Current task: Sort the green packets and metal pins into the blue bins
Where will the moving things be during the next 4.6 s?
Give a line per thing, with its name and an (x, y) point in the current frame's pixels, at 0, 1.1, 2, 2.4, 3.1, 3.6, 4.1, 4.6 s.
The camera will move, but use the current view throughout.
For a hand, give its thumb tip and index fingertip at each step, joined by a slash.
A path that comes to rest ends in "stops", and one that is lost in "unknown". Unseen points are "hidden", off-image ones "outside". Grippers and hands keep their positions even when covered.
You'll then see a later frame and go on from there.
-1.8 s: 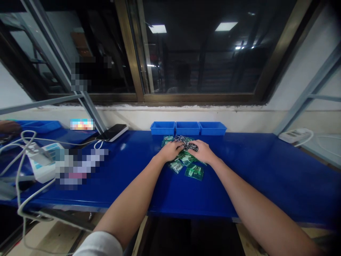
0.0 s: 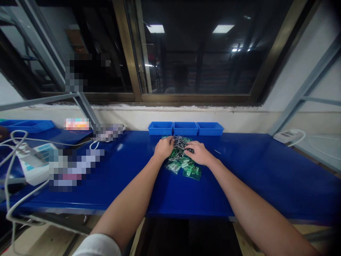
left hand: (174, 140)/(175, 139) (182, 148)/(181, 142) (182, 149)/(179, 142) (183, 151)/(180, 142) (182, 147)/(183, 145) (183, 147)/(182, 147) (187, 160)/(184, 145) (186, 154)/(185, 143)

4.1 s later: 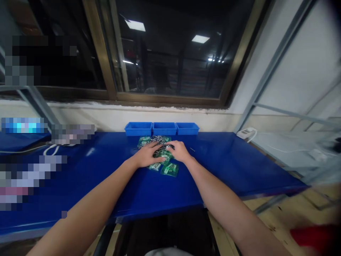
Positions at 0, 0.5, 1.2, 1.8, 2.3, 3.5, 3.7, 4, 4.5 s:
left hand: (165, 160)/(163, 145) (164, 154)/(164, 144) (160, 151)/(161, 147) (161, 151)/(159, 144) (161, 157)/(164, 149) (161, 161)/(160, 145) (161, 159)/(160, 144) (160, 162)/(158, 142) (157, 152)/(153, 141)
right hand: (167, 149)/(165, 145) (168, 145)/(166, 141) (168, 150)/(166, 148) (168, 147)/(166, 145) (168, 146)/(167, 141) (161, 158)/(163, 146) (162, 154)/(163, 144) (162, 153)/(164, 141) (171, 145)/(174, 138)

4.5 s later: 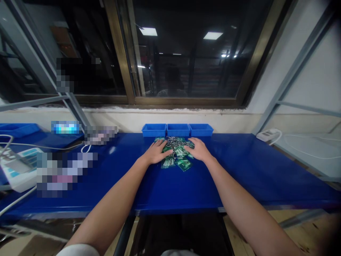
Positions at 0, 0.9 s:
left hand: (172, 152)/(168, 141) (178, 156)/(173, 140)
right hand: (185, 146)/(187, 138) (178, 151)/(180, 143)

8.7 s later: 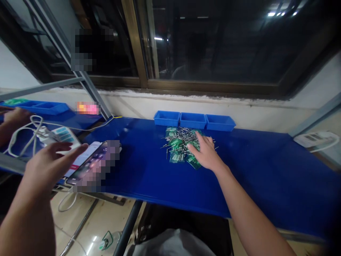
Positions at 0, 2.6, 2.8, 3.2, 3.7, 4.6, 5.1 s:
right hand: (189, 145)/(195, 131) (188, 149)/(191, 135) (188, 150)/(191, 136) (188, 150)/(191, 136) (188, 150)/(191, 136) (187, 138)/(186, 136) (188, 137)/(185, 138)

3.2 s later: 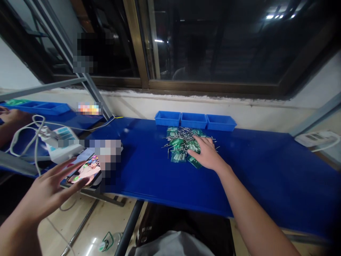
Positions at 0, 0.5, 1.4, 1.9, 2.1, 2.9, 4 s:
left hand: (86, 177)/(85, 163) (93, 172)/(87, 155) (184, 136)/(188, 136) (184, 135)/(188, 134) (184, 135)/(188, 135) (187, 133)/(187, 134) (184, 132)/(188, 133)
right hand: (190, 150)/(192, 136) (189, 149)/(192, 135) (188, 138)/(187, 136) (189, 137)/(186, 138) (192, 136)/(187, 135) (191, 131)/(192, 132) (193, 133)/(192, 132)

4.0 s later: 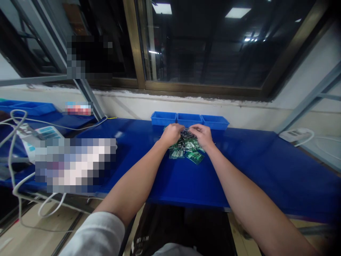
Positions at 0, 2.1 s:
left hand: (181, 130)/(185, 131) (134, 150)/(122, 136)

